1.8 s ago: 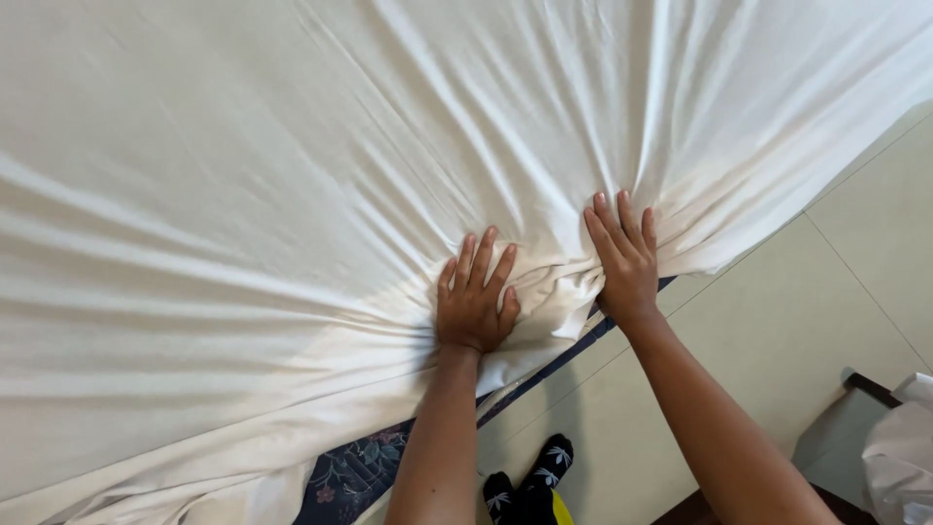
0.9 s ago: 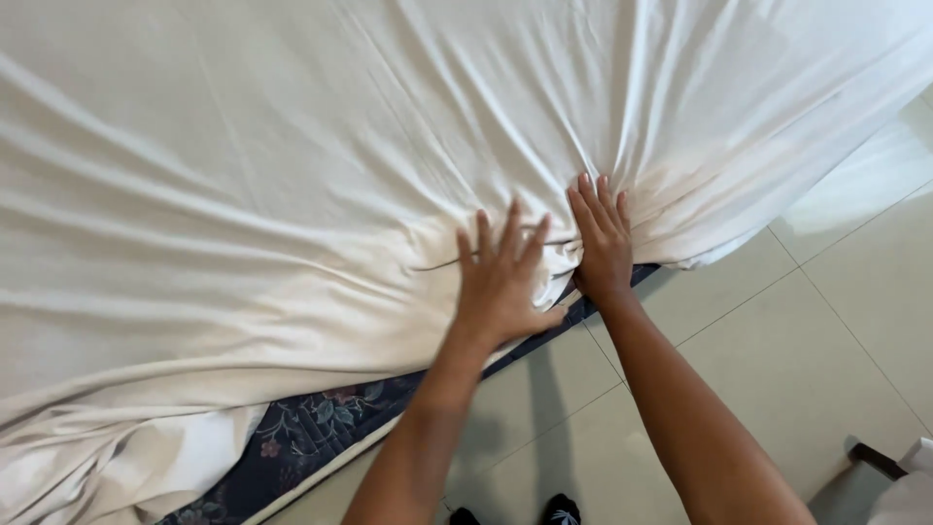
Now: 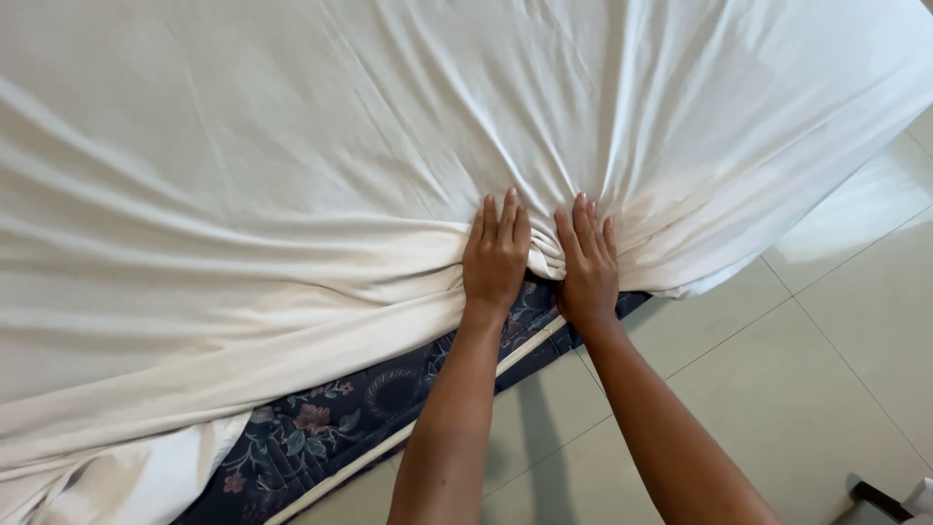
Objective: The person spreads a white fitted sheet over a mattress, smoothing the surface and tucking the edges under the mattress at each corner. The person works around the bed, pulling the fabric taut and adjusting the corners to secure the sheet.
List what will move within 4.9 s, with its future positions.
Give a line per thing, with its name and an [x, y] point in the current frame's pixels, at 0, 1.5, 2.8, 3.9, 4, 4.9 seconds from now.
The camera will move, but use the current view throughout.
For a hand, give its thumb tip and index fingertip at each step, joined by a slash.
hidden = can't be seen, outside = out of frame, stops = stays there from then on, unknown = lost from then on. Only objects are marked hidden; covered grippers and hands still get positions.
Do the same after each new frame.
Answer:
white bed sheet: [423, 160] [348, 152] [344, 150] [326, 179] [337, 180] [337, 204]
left hand: [518, 227]/[520, 206] [482, 251]/[494, 238] [490, 255]/[491, 235] [436, 289]/[438, 270] [437, 289]/[439, 270] [390, 321]/[393, 302]
right hand: [571, 247]/[561, 209] [537, 262]/[532, 231] [516, 275]/[503, 237] [460, 312]/[439, 262] [457, 310]/[438, 259] [431, 327]/[403, 277]

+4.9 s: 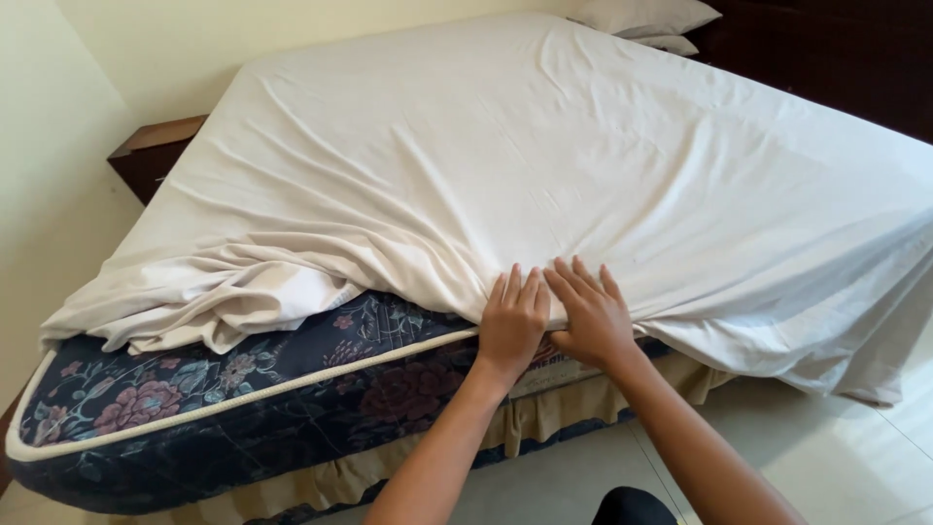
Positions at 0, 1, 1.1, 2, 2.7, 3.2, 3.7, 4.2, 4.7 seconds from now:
white bed sheet: [518, 190] [497, 192] [497, 196] [494, 195] [469, 199] [461, 205] [446, 208] [424, 220] [421, 221]
left hand: [533, 300]/[539, 280] [484, 286]/[494, 265] [481, 286]/[494, 262] [443, 268]/[447, 269] [435, 298]/[442, 286] [372, 278]/[376, 282] [365, 303]/[376, 275] [349, 294]/[352, 279] [361, 299]/[361, 277]
right hand: [565, 328]/[549, 269] [518, 333]/[518, 274] [511, 327]/[510, 271] [529, 315]/[514, 274] [476, 306]/[448, 277] [484, 307]/[455, 280] [414, 342]/[395, 278] [434, 324]/[406, 291] [405, 324]/[378, 277]

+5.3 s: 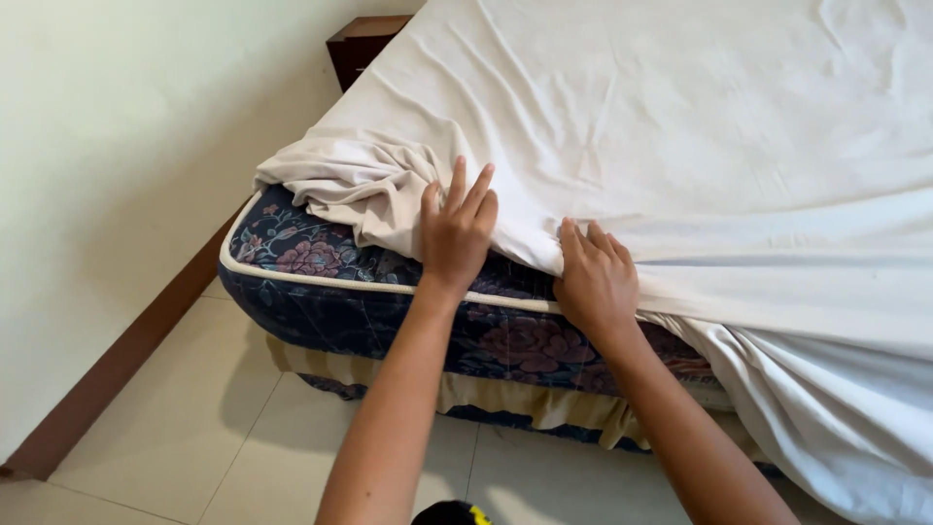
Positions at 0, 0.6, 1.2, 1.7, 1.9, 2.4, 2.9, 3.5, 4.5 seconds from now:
white bed sheet: [641, 168] [601, 166] [579, 150] [578, 156] [561, 150] [559, 148] [567, 153] [551, 160] [541, 167]
left hand: [485, 199]/[491, 196] [464, 258]/[471, 250] [458, 252]/[465, 245] [422, 223]/[429, 227] [428, 246]/[430, 239] [428, 231]/[435, 217] [402, 247]/[411, 245] [401, 277]/[412, 264] [355, 261]/[365, 249]
right hand: [579, 270]/[567, 221] [517, 285]/[495, 205] [519, 286]/[490, 232] [510, 289]/[494, 236] [505, 293]/[490, 233] [464, 278]/[448, 228] [469, 274]/[454, 240] [438, 305]/[419, 229] [431, 287]/[424, 251]

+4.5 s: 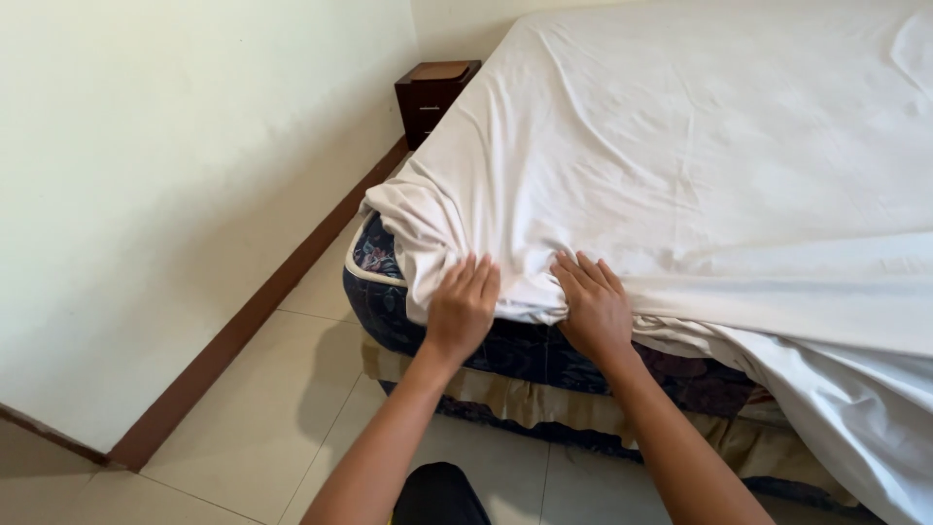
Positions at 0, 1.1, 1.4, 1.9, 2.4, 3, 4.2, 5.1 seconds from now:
white bed sheet: [678, 190] [660, 189] [658, 184] [629, 193] [620, 192] [606, 195] [592, 193] [568, 213]
left hand: [486, 273]/[497, 263] [446, 241]/[453, 232] [440, 267]/[446, 260] [448, 299]/[444, 281] [419, 270]/[426, 262] [397, 320]/[401, 308] [357, 251]/[363, 249] [308, 320]/[314, 299]
right hand: [557, 300]/[554, 266] [523, 301]/[501, 254] [524, 305]/[500, 262] [503, 321]/[492, 256] [479, 305]/[462, 243] [483, 311]/[463, 258] [458, 293]/[424, 242] [454, 307]/[425, 252]

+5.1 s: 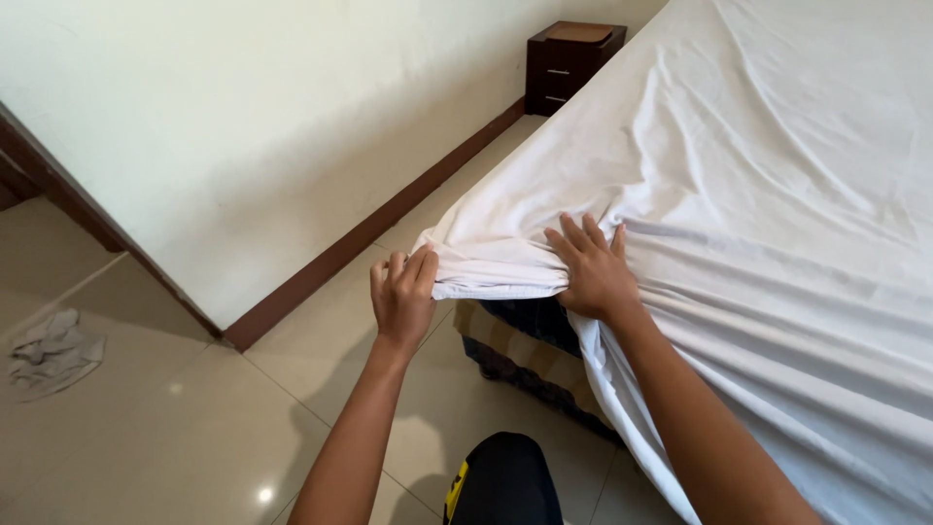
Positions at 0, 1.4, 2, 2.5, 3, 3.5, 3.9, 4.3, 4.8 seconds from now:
white bed sheet: [736, 219] [690, 260] [697, 253] [716, 251] [708, 252] [706, 252] [697, 267] [697, 262] [675, 247]
left hand: [421, 274]/[432, 256] [431, 361]/[456, 309] [508, 299]/[515, 242] [487, 276]/[496, 235] [438, 308]/[455, 274] [431, 350]/[457, 319] [477, 300]/[469, 257] [463, 273]/[445, 233] [439, 250]/[439, 236]
right hand: [567, 293]/[548, 229] [536, 318]/[545, 235] [533, 331]/[534, 240] [559, 288]/[532, 241] [546, 300]/[532, 242] [536, 327]/[532, 243] [534, 316]/[532, 241] [537, 305]/[531, 242] [533, 301]/[528, 242]

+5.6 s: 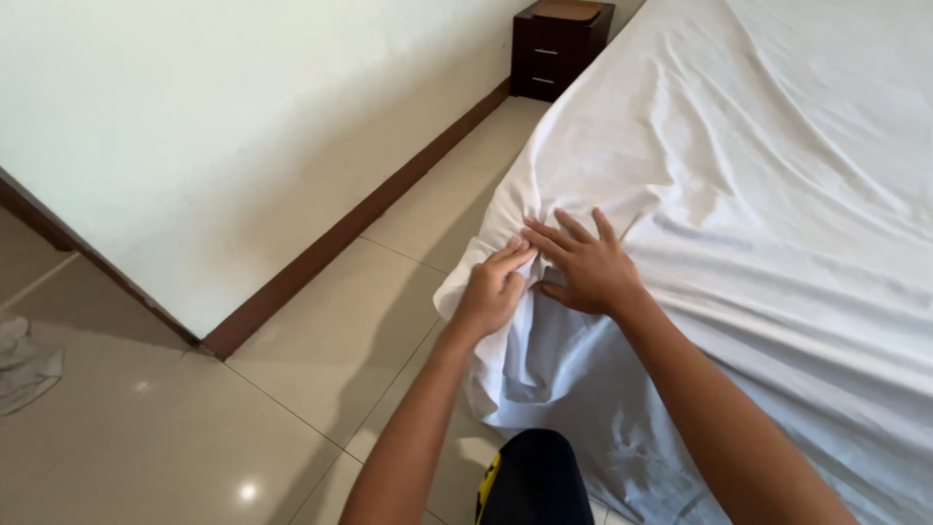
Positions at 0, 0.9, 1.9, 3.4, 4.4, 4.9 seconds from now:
white bed sheet: [722, 248] [705, 251] [707, 256] [698, 264] [709, 263] [720, 263]
left hand: [516, 272]/[532, 248] [470, 287]/[501, 252] [492, 275]/[500, 258] [426, 307]/[437, 293] [517, 265]/[498, 228] [492, 251]/[490, 233]
right hand: [536, 292]/[526, 230] [536, 294]/[523, 235] [539, 295]/[524, 236] [530, 295]/[526, 240] [534, 301]/[542, 220] [534, 293]/[539, 224]

